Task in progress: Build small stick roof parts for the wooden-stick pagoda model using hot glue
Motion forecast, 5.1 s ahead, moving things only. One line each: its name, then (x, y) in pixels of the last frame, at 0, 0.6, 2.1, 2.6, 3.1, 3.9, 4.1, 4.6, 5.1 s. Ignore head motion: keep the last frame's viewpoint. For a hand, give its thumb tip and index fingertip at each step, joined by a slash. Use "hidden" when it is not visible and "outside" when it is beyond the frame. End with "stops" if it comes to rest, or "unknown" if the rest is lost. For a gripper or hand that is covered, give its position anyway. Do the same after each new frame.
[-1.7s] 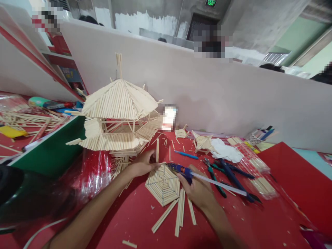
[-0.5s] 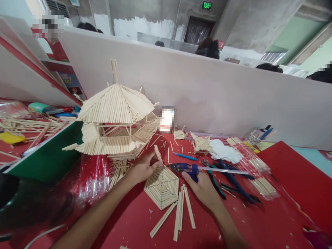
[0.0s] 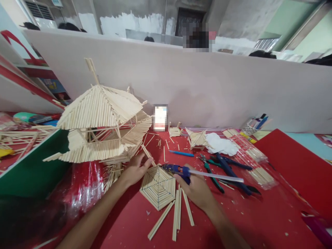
blue hot glue gun: (178, 171) (176, 172) (180, 169) (184, 165) (189, 165) (190, 165) (194, 167) (188, 171) (185, 174)
wooden stick post: (148, 156) (148, 155) (160, 160) (159, 157) (160, 158) (158, 160) (158, 159) (149, 165) (149, 165)
left hand: (152, 158)/(150, 162) (152, 159)/(151, 163) (159, 164)/(159, 165) (158, 164)/(158, 159) (158, 164)/(159, 164) (154, 167)/(157, 159) (151, 171)/(152, 166) (148, 177)/(147, 167) (147, 174)/(152, 168)
right hand: (177, 173)/(177, 175) (173, 175)/(176, 179) (178, 172)/(177, 177) (182, 169)/(185, 178) (187, 170)/(193, 180) (190, 170)/(195, 180) (194, 171)/(198, 181) (187, 177)/(190, 185) (181, 183)/(176, 179)

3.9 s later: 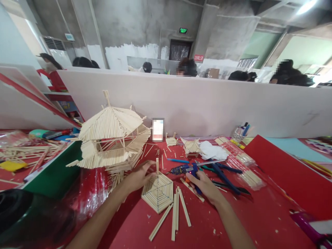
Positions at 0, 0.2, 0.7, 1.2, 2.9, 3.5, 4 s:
blue hot glue gun: (186, 169) (188, 171) (184, 174) (181, 177) (183, 166) (175, 173) (171, 178)
hexagonal stick panel: (158, 192) (158, 192) (162, 190) (163, 190) (161, 181) (162, 180) (163, 176)
wooden stick post: (158, 167) (157, 166) (150, 172) (150, 172) (147, 173) (151, 170) (152, 167)
left hand: (154, 174)/(157, 166) (152, 177)/(152, 173) (149, 183)/(148, 175) (148, 180)/(153, 174) (149, 179)/(149, 180) (155, 190)/(153, 171) (155, 191)/(152, 165)
right hand: (185, 173)/(190, 183) (188, 174)/(193, 183) (182, 179)/(186, 188) (178, 184)/(174, 183) (178, 171)/(177, 175) (173, 180)/(172, 182) (170, 181)/(174, 190)

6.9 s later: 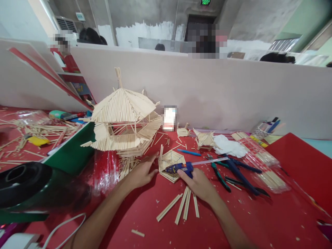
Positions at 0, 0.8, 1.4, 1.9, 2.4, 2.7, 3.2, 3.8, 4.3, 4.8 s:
blue hot glue gun: (180, 168) (181, 168) (199, 161) (202, 156) (199, 159) (208, 159) stops
wooden stick post: (170, 207) (170, 207) (170, 207) (172, 194) (162, 161) (166, 162) (167, 160) (165, 161) (163, 162) (158, 162)
left hand: (157, 170)/(160, 154) (162, 174)/(161, 153) (155, 174)/(154, 175) (163, 196)/(164, 199) (162, 166)/(162, 166) (165, 168)/(166, 166) (163, 176)/(161, 153) (162, 175)/(162, 153) (162, 175)/(161, 154) (156, 171)/(157, 153)
right hand: (178, 169)/(182, 181) (180, 170)/(184, 181) (198, 175)/(197, 171) (203, 166)/(204, 167) (195, 168)/(197, 165) (165, 166)/(164, 164) (166, 162)/(169, 166) (165, 165)/(168, 168) (164, 166)/(162, 166) (195, 164)/(190, 152)

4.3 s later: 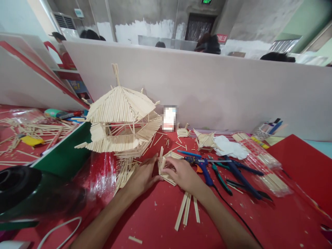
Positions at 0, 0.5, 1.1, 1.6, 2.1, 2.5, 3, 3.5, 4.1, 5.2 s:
hexagonal stick panel: (169, 168) (170, 167) (168, 161) (168, 162) (190, 159) (185, 166) (170, 173) (170, 171) (170, 172) (170, 175)
wooden stick post: (161, 152) (157, 151) (156, 146) (158, 143) (186, 135) (178, 142) (160, 150) (169, 146) (168, 147) (171, 151)
wooden stick post: (163, 164) (157, 164) (155, 157) (155, 152) (180, 143) (172, 150) (154, 158) (158, 148) stops
left hand: (161, 177)/(161, 155) (155, 174)/(156, 154) (151, 166)/(151, 150) (150, 164)/(154, 150) (171, 181)/(175, 167) (156, 171)/(153, 158) (150, 177)/(148, 168) (153, 168)/(151, 152) (157, 149)/(155, 149) (158, 150)/(156, 148)
right hand: (164, 169)/(161, 168) (196, 166)/(190, 153) (178, 162)/(176, 162) (180, 161)/(178, 153) (204, 159)/(198, 151) (199, 165)/(192, 157) (180, 171)/(180, 170) (173, 175)/(179, 177) (172, 158)/(171, 155) (176, 163)/(172, 161)

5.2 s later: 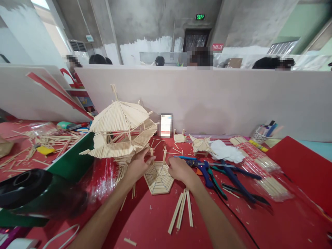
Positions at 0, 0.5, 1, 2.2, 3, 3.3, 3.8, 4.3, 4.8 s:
blue hot glue gun: (200, 165) (200, 165) (200, 165) (200, 165) (200, 165) (196, 167) (197, 173) (164, 183) (153, 174)
wooden stick post: (164, 156) (165, 157) (165, 159) (165, 159) (169, 159) (169, 159) (173, 161) (176, 163) (175, 164)
wooden stick post: (152, 155) (153, 156) (153, 157) (153, 157) (158, 154) (160, 153) (163, 154) (166, 156) (165, 157)
left hand: (154, 156)/(153, 154) (154, 157)/(153, 154) (150, 167)/(153, 160) (154, 165)/(154, 157) (147, 168)/(149, 167) (147, 166)/(150, 163) (150, 172)/(152, 167) (152, 175)/(153, 169) (153, 176)/(154, 170)
right hand: (172, 168)/(169, 167) (171, 170)/(168, 168) (172, 173)/(168, 166) (172, 174)/(167, 168) (191, 174)/(191, 174) (204, 175)/(209, 176) (204, 181)/(202, 178) (174, 184)/(173, 184) (165, 175)/(166, 174)

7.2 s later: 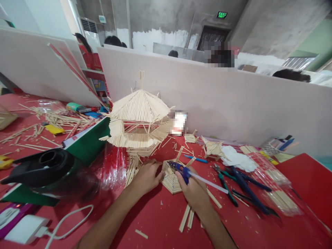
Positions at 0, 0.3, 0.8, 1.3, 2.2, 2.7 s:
blue hot glue gun: (181, 169) (180, 170) (200, 173) (228, 175) (215, 172) (215, 172)
wooden stick post: (185, 218) (185, 218) (185, 218) (191, 201) (173, 165) (164, 170)
left hand: (164, 172)/(164, 165) (160, 169)/(161, 167) (158, 172)/(154, 178) (186, 215)/(183, 212) (169, 168)/(172, 168) (160, 164)/(165, 157)
right hand: (178, 172)/(178, 172) (178, 171)/(177, 172) (207, 178)/(195, 185) (225, 185)/(225, 186) (186, 180)/(185, 175) (171, 165)/(170, 166)

